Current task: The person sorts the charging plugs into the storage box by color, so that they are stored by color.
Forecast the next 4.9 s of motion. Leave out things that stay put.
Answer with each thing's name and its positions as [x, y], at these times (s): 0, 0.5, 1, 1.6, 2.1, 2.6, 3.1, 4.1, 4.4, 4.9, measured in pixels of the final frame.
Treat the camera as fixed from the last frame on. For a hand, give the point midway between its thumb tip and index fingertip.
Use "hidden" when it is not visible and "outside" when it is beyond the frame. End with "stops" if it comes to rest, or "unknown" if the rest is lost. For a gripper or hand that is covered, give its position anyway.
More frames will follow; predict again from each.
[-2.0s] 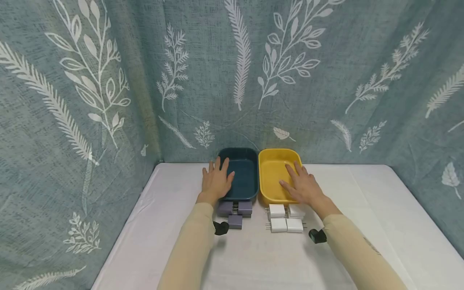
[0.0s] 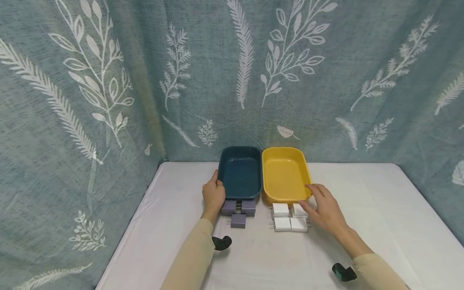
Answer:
right hand: [292, 193] [292, 201] [294, 205] [294, 205] [293, 206] [294, 205] [297, 207] [297, 208] [298, 208] [297, 203]

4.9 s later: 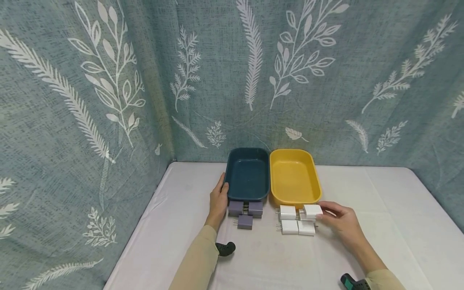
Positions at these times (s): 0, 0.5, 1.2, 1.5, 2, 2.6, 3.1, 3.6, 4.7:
white charging plug: [312, 210] [307, 205] [302, 188] [299, 184] [298, 176] [294, 172] [299, 189] stops
right hand: [305, 207] [299, 201] [295, 185] [292, 181] [292, 173] [288, 170] [292, 171] [291, 176] [289, 181]

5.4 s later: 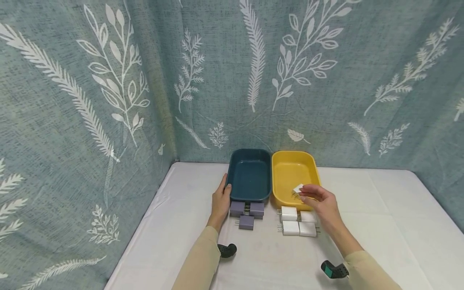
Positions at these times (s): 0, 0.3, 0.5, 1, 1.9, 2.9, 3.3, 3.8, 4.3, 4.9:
right hand: [290, 190] [288, 193] [286, 198] [285, 205] [286, 210] [281, 212] stops

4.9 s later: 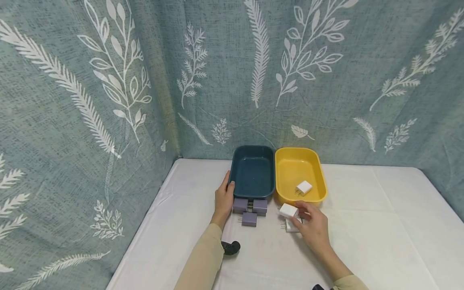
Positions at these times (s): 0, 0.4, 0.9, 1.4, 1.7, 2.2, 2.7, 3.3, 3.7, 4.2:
white charging plug: [289, 211] [289, 210] [290, 207] [291, 206] [290, 205] [292, 199] [294, 192] [294, 187] [298, 179] [297, 173]
right hand: [281, 209] [282, 209] [284, 206] [284, 204] [284, 203] [286, 198] [289, 191] [287, 185] [291, 178] [291, 171]

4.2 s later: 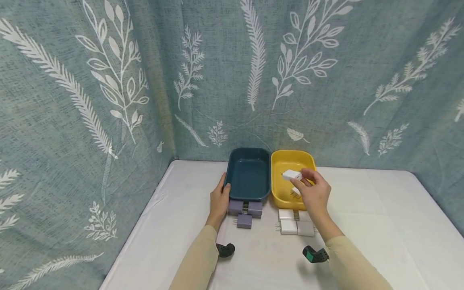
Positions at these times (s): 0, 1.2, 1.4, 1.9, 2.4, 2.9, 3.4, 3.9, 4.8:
white charging plug: [292, 176] [283, 187] stops
right hand: [286, 174] [289, 169] [292, 170] [294, 173] [294, 178] [292, 186] [293, 190] [297, 195] [302, 207]

